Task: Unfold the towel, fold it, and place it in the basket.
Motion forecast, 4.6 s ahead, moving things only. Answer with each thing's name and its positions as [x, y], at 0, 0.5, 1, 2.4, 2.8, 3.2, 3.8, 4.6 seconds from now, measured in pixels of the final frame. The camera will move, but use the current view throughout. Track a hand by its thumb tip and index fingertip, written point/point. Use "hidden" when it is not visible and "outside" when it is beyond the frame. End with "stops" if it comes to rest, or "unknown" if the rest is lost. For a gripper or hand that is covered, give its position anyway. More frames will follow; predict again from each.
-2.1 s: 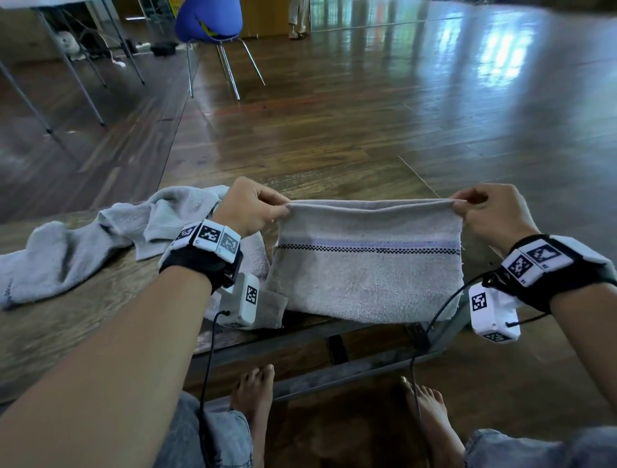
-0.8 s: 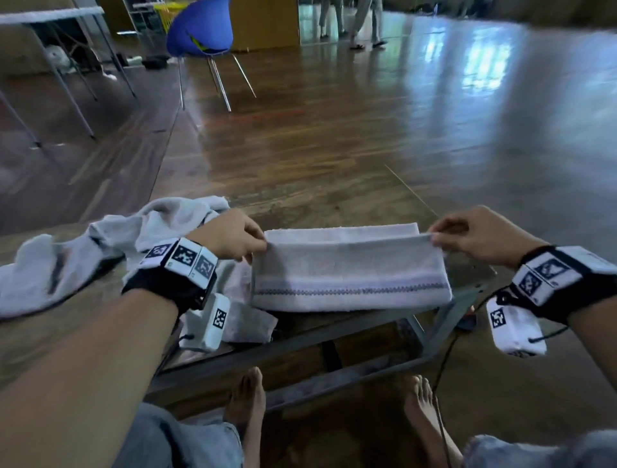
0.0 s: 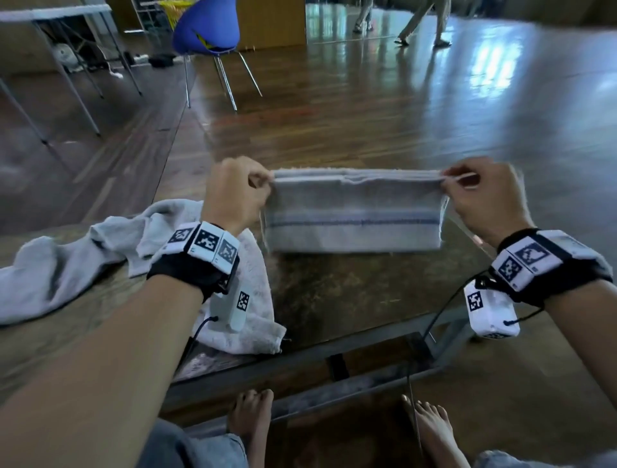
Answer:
light grey towel with checkered stripe: [354, 210] [358, 246] [357, 245] [357, 266] [357, 267] [358, 266] [357, 253] [360, 243]
left hand: [267, 183]/[273, 178] [280, 259]/[265, 266] [272, 250]/[259, 259] [354, 284]/[342, 241] [345, 291]/[329, 237] [329, 295]/[308, 236] [308, 259]/[300, 248] [331, 255]/[327, 253]
right hand: [444, 179]/[441, 175] [452, 258]/[455, 264] [444, 239]/[448, 253] [349, 282]/[343, 245] [364, 288]/[370, 241] [390, 282]/[411, 236] [374, 260]/[372, 240] [379, 334]/[364, 267]

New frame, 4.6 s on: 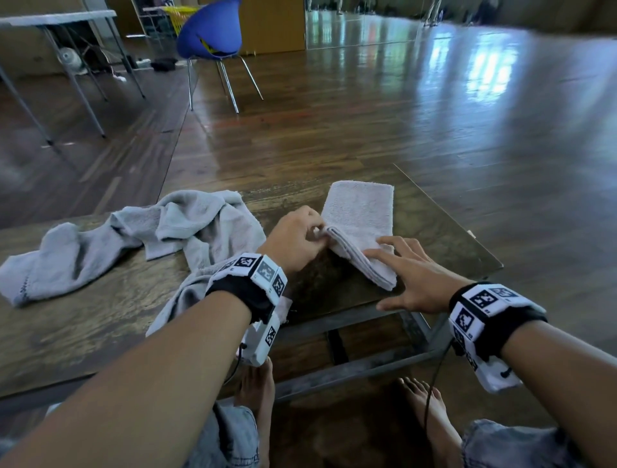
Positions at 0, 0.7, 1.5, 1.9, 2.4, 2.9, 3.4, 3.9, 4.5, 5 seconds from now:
light grey towel with checkered stripe: [359, 228] [348, 265] [345, 257] [345, 258] [343, 260] [355, 254] stops
left hand: [332, 237]/[328, 237] [319, 240]/[304, 260] [312, 224]/[308, 226] [308, 224]/[307, 227] [315, 215]/[306, 217] [340, 249]/[336, 235] [342, 244]/[335, 231] [344, 254]/[337, 232] [340, 255]/[329, 230] [329, 240]/[317, 248]
right hand: [376, 309]/[362, 250] [367, 246]/[368, 248] [359, 224]/[377, 231] [360, 220]/[367, 217] [364, 225]/[373, 234] [383, 238]/[409, 259] [353, 238]/[354, 230] [345, 255]/[354, 228] [371, 256]/[377, 232] [367, 257]/[374, 231]

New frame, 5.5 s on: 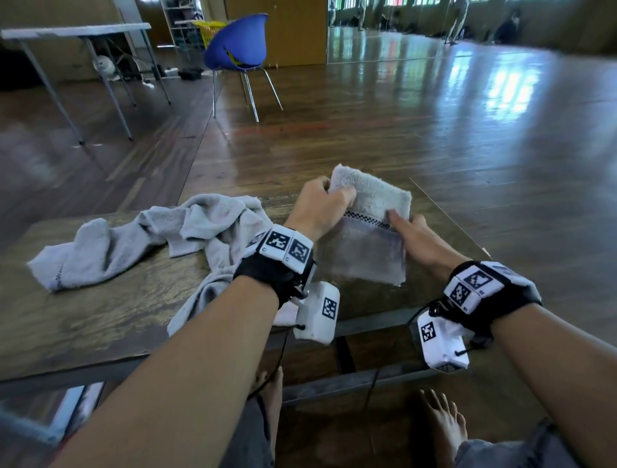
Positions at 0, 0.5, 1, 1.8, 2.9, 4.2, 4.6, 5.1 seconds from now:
light grey towel with checkered stripe: [366, 226] [223, 190] outside outside hidden hidden hidden hidden
light grey towel with checkered stripe: [224, 259] [224, 259] [224, 259] hidden [239, 264] [356, 241] [380, 230] [369, 235]
left hand: [350, 199]/[347, 202] [160, 168]/[158, 145] outside outside [194, 296]/[192, 302] [346, 195]/[345, 205] [324, 228]/[330, 229] [342, 207]/[348, 206]
right hand: [386, 209]/[399, 220] [278, 179]/[281, 134] outside outside [216, 229]/[211, 244] [374, 227]/[402, 168] [418, 196]/[414, 196] [365, 220]/[380, 193]

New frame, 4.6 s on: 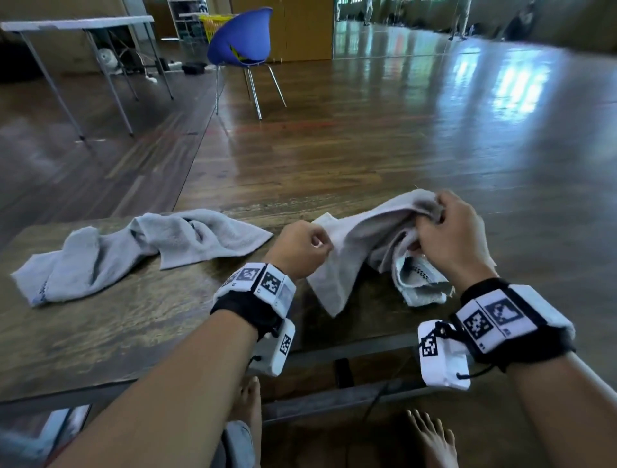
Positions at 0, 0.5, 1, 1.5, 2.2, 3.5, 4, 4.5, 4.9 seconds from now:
light grey towel with checkered stripe: [384, 246] [371, 254] [348, 255] [328, 238] [360, 242] [328, 325] [319, 253] [330, 145] [325, 163]
left hand: [323, 244]/[330, 246] [344, 224]/[350, 222] [356, 238]/[330, 216] [365, 223]/[352, 236] [344, 239]/[328, 249] [272, 273]/[267, 271] [304, 219]/[292, 222] [269, 121]/[270, 125] [264, 143]/[267, 153]
right hand: [426, 215]/[421, 216] [368, 241]/[385, 210] [377, 248]/[381, 259] [357, 250]/[348, 249] [421, 225]/[427, 220] [418, 274]/[425, 282] [339, 223]/[349, 228] [407, 121]/[407, 122] [400, 137]/[401, 134]

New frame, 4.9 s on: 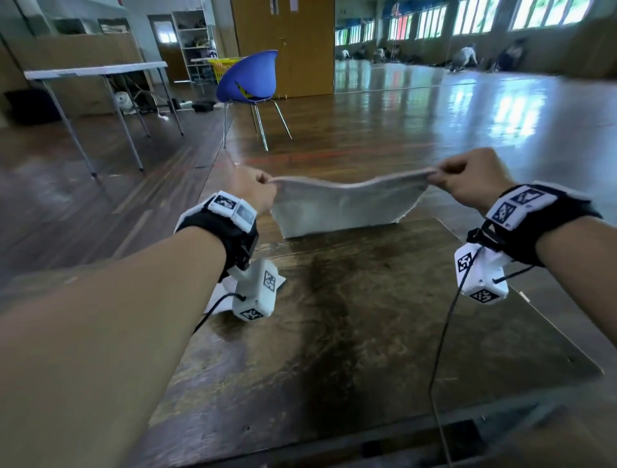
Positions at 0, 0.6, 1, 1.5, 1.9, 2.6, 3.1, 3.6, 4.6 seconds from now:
light grey towel with checkered stripe: [347, 205] [384, 216] [424, 410] [388, 373] [376, 369] [372, 365] [372, 361] [372, 374] [369, 372]
left hand: [276, 182]/[279, 193] [263, 192]/[254, 213] [266, 396]/[259, 410] [298, 283]/[293, 298] [311, 305]/[306, 315] [311, 313]/[298, 308] [298, 301]/[292, 300] [291, 301]/[288, 303] [287, 298]/[287, 303]
right hand: [426, 171]/[426, 168] [523, 173]/[528, 188] outside/[614, 390] [491, 291]/[489, 301] [434, 302]/[437, 313] [440, 285]/[438, 294] [432, 299]/[435, 310] [425, 289]/[427, 295] [427, 282]/[427, 281]

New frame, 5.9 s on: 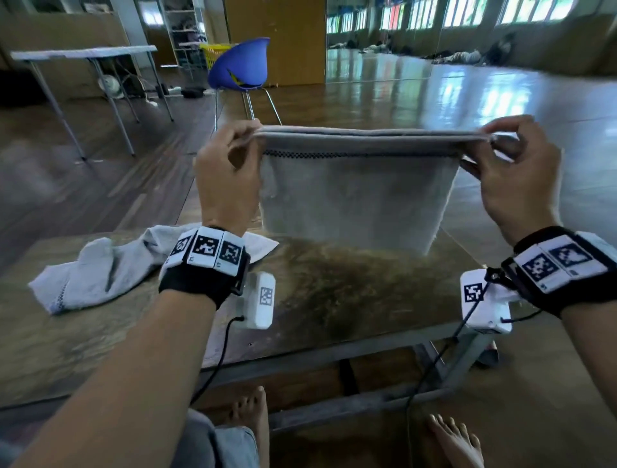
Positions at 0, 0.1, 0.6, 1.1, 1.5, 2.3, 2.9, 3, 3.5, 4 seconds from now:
light grey towel with checkered stripe: [357, 186] [361, 184] [368, 295] [358, 278] [357, 282] [347, 247] [344, 248] [345, 249] [347, 251] [352, 261]
left hand: [259, 135]/[257, 126] [265, 153]/[265, 146] [284, 296]/[283, 300] [291, 246]/[288, 252] [293, 259]/[290, 262] [276, 258]/[277, 251] [282, 261]/[261, 257] [284, 264]/[264, 260] [276, 262]/[267, 264] [278, 277]/[276, 278]
right hand: [475, 135]/[485, 131] [467, 159]/[479, 155] [453, 306]/[455, 309] [418, 246]/[421, 249] [414, 253]/[415, 256] [414, 274]/[418, 261] [415, 258]/[431, 276] [414, 261]/[428, 276] [413, 257]/[420, 264] [417, 275]/[424, 271]

